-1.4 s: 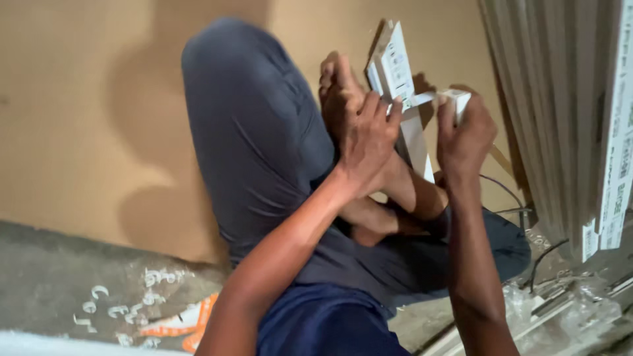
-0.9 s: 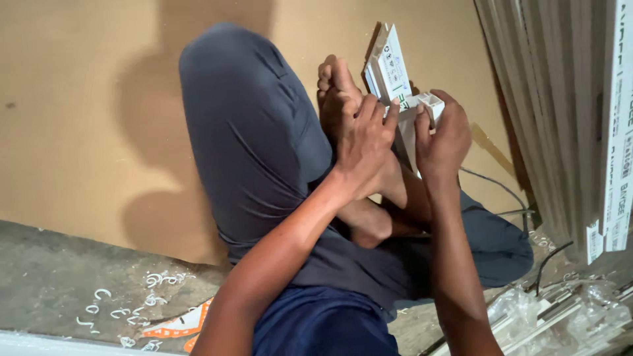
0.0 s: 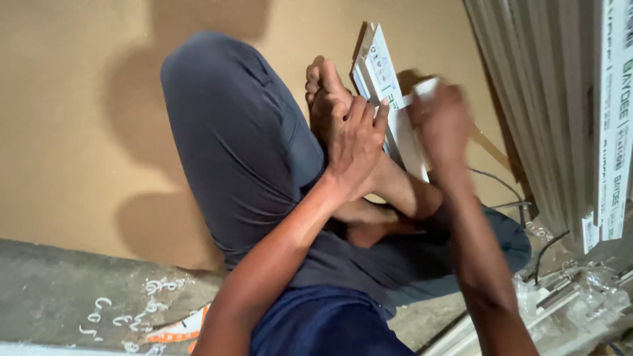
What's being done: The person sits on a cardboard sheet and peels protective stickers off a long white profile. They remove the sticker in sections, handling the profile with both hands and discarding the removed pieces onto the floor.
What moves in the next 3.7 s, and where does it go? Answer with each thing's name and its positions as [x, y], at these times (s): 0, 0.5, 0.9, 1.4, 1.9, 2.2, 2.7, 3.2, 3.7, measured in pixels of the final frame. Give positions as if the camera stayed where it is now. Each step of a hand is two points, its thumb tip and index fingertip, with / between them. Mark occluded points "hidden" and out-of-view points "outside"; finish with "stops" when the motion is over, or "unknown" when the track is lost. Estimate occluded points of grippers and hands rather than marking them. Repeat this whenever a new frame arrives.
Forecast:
long white profile with printed sticker: [390, 104] [393, 102] [389, 98] [392, 102] [389, 93] [387, 93] [384, 92] [392, 102] [389, 100]
small white plastic profile offcut: [426, 91] [425, 103] [409, 102] [415, 103] [403, 107] [398, 107] [390, 106] [428, 120] [430, 126]
left hand: [355, 90]/[348, 78] [380, 118]/[386, 103] [381, 125]/[380, 116] [380, 120]/[382, 105] [385, 123]/[385, 106] [387, 118]/[379, 118] [381, 119]/[377, 116] [374, 118]/[375, 115] [367, 105]/[364, 92]
right hand: [419, 90]/[436, 82] [418, 100]/[419, 103] [399, 105]/[415, 109] [409, 112]/[418, 97] [396, 112]/[407, 97] [391, 116]/[404, 97] [387, 118]/[398, 93] [419, 121]/[420, 112] [431, 133]/[434, 106]

